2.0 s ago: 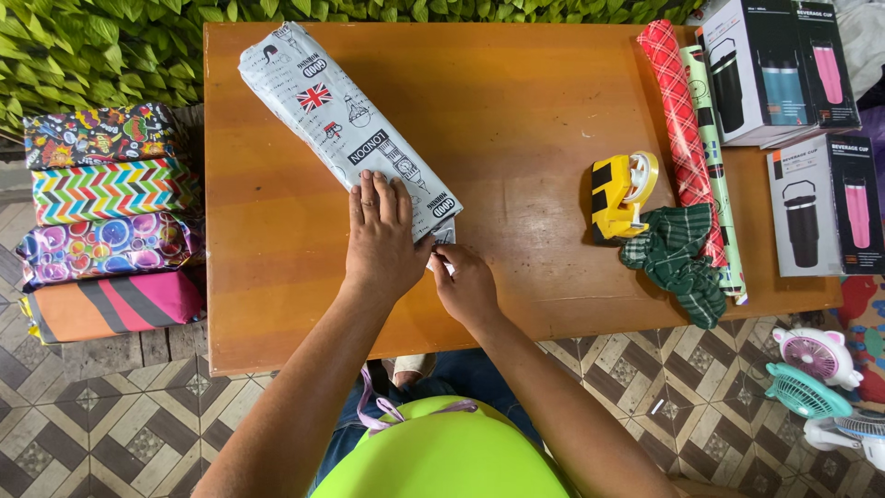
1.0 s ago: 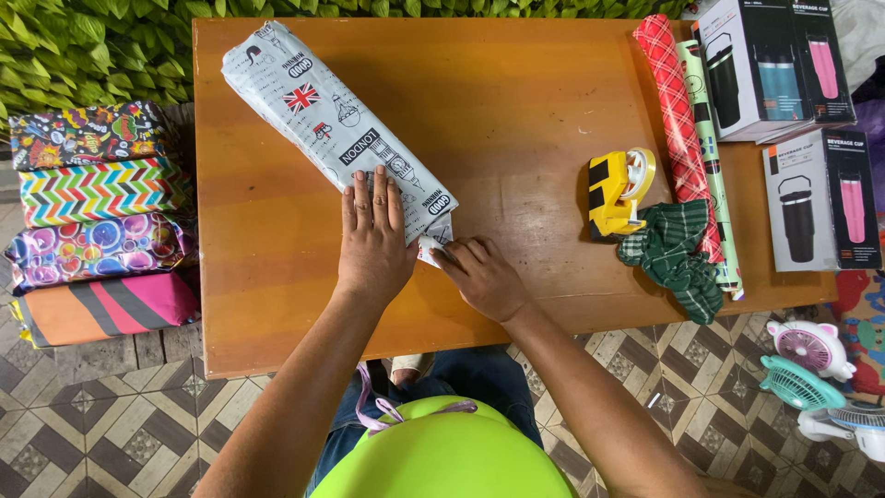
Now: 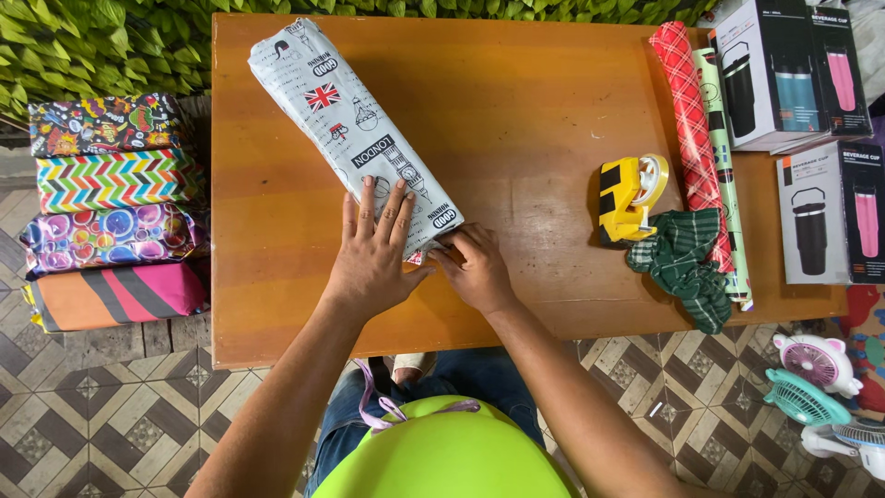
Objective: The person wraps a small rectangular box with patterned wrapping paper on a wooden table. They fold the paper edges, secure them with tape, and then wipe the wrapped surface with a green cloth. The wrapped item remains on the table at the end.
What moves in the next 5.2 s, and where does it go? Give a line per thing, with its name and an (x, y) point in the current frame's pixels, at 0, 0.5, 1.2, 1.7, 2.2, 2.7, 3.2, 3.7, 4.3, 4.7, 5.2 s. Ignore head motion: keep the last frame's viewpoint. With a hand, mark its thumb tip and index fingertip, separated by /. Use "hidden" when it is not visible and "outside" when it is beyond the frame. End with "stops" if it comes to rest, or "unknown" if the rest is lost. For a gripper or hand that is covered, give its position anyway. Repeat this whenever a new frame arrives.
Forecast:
box wrapped in London-print paper: (357, 136) (359, 134) (419, 185) (447, 164) (458, 174) (482, 171) (493, 172) (481, 170) (442, 164) (399, 167) (384, 175)
left hand: (429, 270)/(404, 199) (425, 252)/(406, 194) (427, 219)/(391, 162) (439, 231)/(390, 166) (448, 263)/(428, 233) (416, 295)/(393, 234) (434, 287)/(448, 266) (430, 292)/(441, 270) (461, 294)/(469, 230) (455, 286)/(443, 229) (452, 286)/(436, 228)
right hand: (429, 253)/(439, 242) (431, 249)/(449, 212) (472, 218)/(500, 170) (476, 209)/(518, 142) (439, 233)/(441, 171) (451, 294)/(432, 255) (465, 295)/(472, 285) (467, 298)/(482, 259) (484, 289)/(495, 256) (648, 232)/(643, 240) (634, 223)/(632, 230)

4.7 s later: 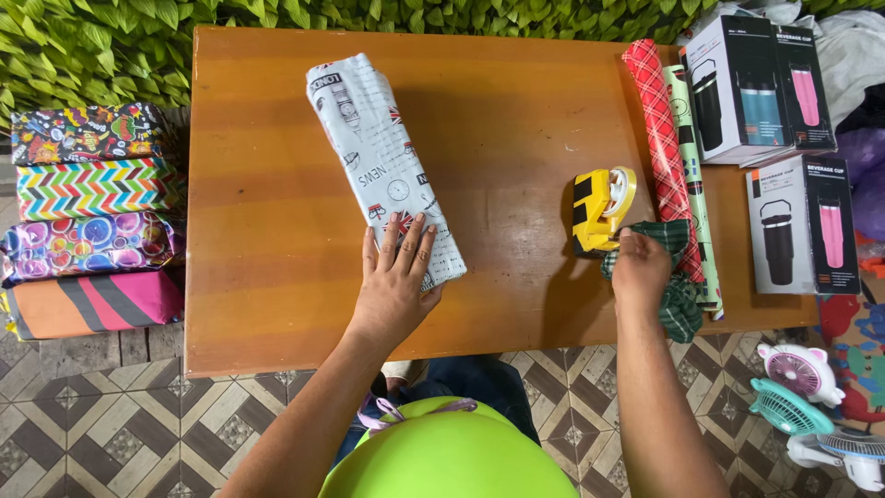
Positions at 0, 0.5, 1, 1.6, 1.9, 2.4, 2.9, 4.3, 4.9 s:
box wrapped in London-print paper: (386, 170) (371, 178) (369, 176) (370, 174) (373, 170) (378, 167) (379, 168) (367, 181) (368, 190)
left hand: (442, 285)/(429, 229) (439, 285)/(422, 228) (439, 284)/(423, 227) (440, 276)/(423, 220) (441, 277)/(424, 221) (443, 277)/(427, 221) (445, 276)/(431, 218) (431, 229)/(366, 151) (431, 222)/(358, 142)
right hand: (625, 232)/(621, 240) (612, 223)/(610, 231) (610, 226)/(608, 227) (613, 251)/(609, 251) (609, 254)/(606, 256) (601, 255)/(600, 262) (580, 272)/(583, 280) (476, 246)/(473, 246) (456, 233)/(464, 238)

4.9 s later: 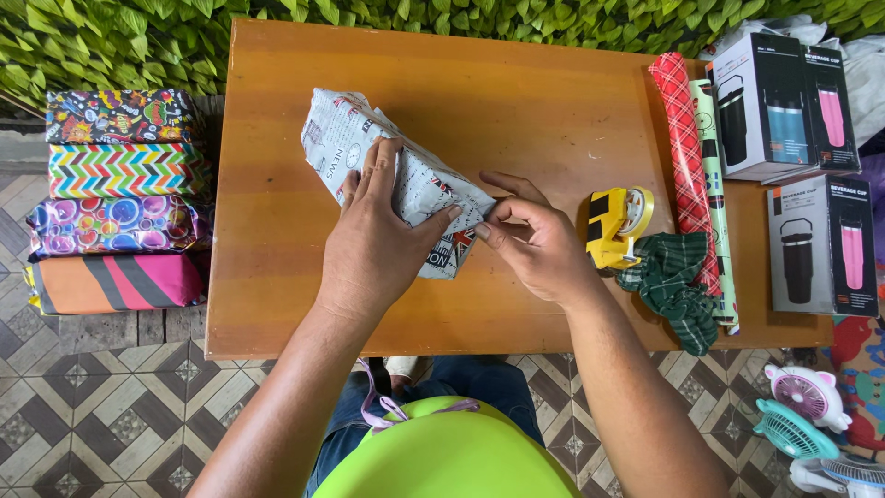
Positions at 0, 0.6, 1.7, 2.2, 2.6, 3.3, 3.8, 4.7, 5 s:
box wrapped in London-print paper: (397, 180) (398, 182) (404, 191) (417, 199) (414, 198) (431, 204) (512, 189) (497, 222) (511, 202)
left hand: (457, 215)/(391, 131) (458, 228)/(398, 144) (454, 223)/(393, 135) (453, 231)/(389, 147) (452, 241)/(394, 152) (439, 291)/(399, 227) (468, 276)/(419, 189) (469, 300)/(444, 215) (469, 220)/(433, 171)
right hand: (480, 229)/(487, 234) (479, 229)/(481, 231) (486, 234)/(485, 234) (492, 240)/(474, 203) (485, 247)/(477, 222) (461, 259)/(463, 222) (453, 282)/(453, 249) (454, 267)/(459, 219) (468, 260)/(477, 211)

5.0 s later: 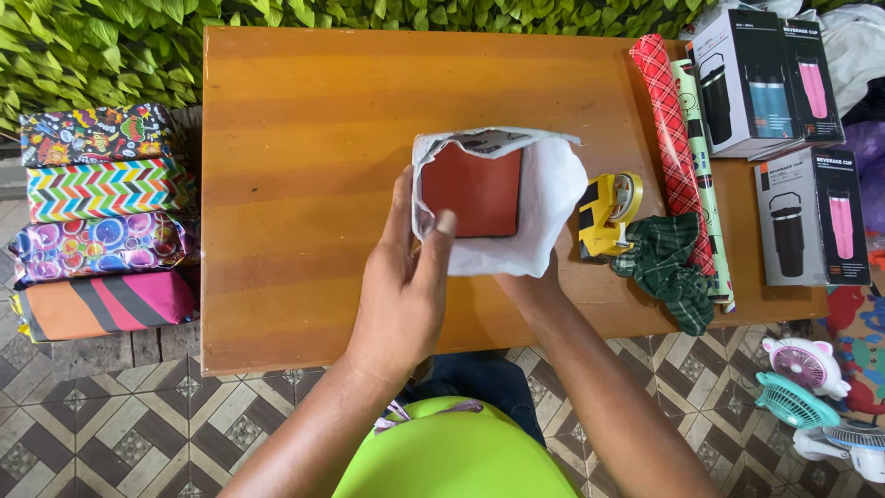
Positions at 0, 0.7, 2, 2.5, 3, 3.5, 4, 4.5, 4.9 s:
box wrapped in London-print paper: (489, 202) (485, 178) (449, 161) (462, 129) (465, 129) (448, 129) (448, 175) (448, 169) (450, 157)
left hand: (444, 226)/(407, 178) (451, 239)/(419, 168) (374, 131)/(380, 158) (411, 190)/(381, 118) (421, 196)/(389, 105) (440, 214)/(457, 160) (445, 246)/(451, 205) (454, 246)/(468, 197) (463, 241)/(468, 186)
right hand: (452, 262)/(459, 212) (488, 252)/(471, 223) (498, 227)/(508, 151) (488, 195)/(549, 120) (482, 188)/(531, 116) (482, 193)/(477, 159) (470, 237)/(467, 214) (476, 246)/(467, 221) (484, 229)/(487, 208)

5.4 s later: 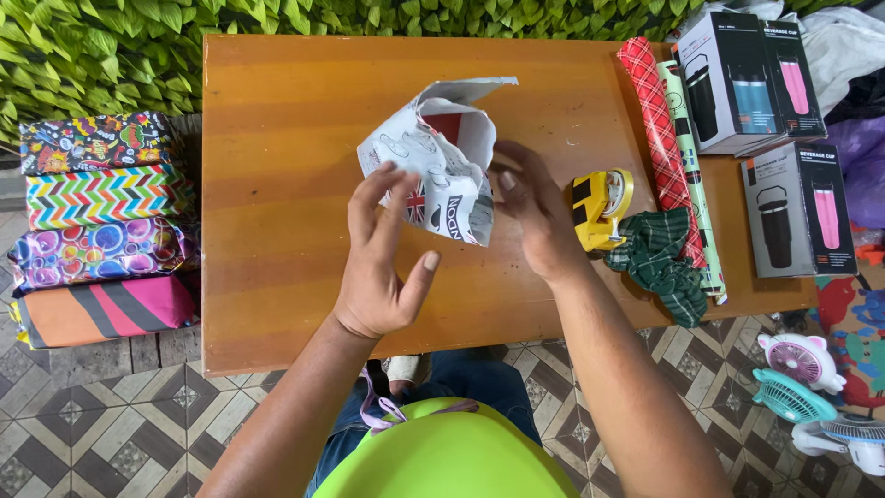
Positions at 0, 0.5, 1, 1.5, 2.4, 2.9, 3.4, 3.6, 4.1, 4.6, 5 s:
box wrapped in London-print paper: (433, 162) (441, 192) (445, 190) (444, 144) (459, 116) (447, 116) (444, 122) (435, 122) (461, 130) (508, 159) (422, 229)
left hand: (440, 252)/(413, 172) (424, 233)/(386, 148) (368, 205)/(402, 138) (372, 213)/(330, 121) (448, 141)/(407, 72) (447, 156)/(387, 89) (449, 220)/(371, 136) (443, 219)/(380, 130) (421, 172)/(392, 107) (461, 212)/(391, 126) (391, 245)/(341, 198)
right hand: (505, 178)/(502, 143) (445, 219)/(472, 153) (443, 200)/(478, 139) (488, 160)/(503, 125) (477, 179)/(503, 142) (478, 175)/(502, 134) (480, 171)/(499, 125) (481, 163)/(493, 124) (520, 151)/(529, 113) (517, 151)/(538, 146) (535, 194)/(529, 190)

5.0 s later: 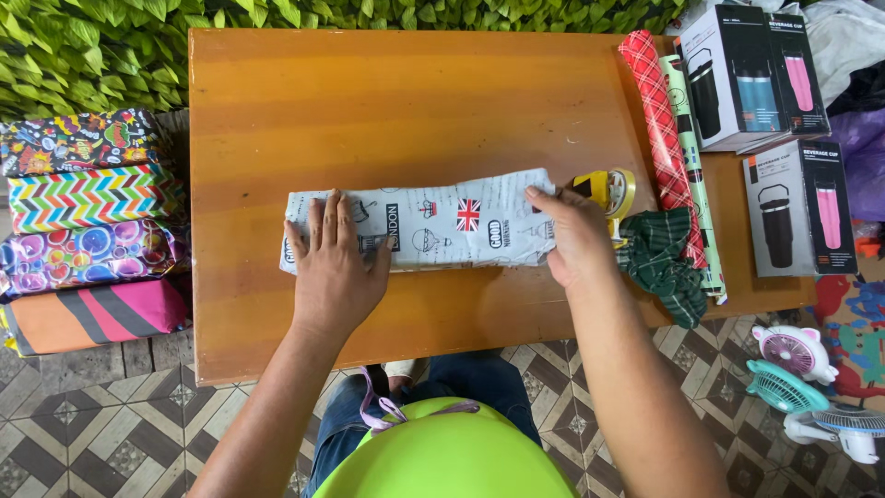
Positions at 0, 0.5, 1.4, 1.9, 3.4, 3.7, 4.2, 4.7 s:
box wrapped in London-print paper: (420, 225) (359, 234) (409, 170) (388, 185) (407, 187) (384, 173) stops
left hand: (389, 242)/(338, 194) (387, 245)/(366, 202) (401, 252)/(351, 189) (372, 278)/(387, 217) (368, 223)/(394, 223) (392, 266)/(359, 206) (414, 258)/(400, 195) (404, 231)/(401, 181)
right hand: (536, 189)/(529, 185) (485, 251)/(476, 248) (426, 289)/(410, 276) (417, 299)/(402, 272) (482, 244)/(467, 224) (453, 283)/(433, 253) (442, 258)/(422, 185) (444, 225)/(440, 159)

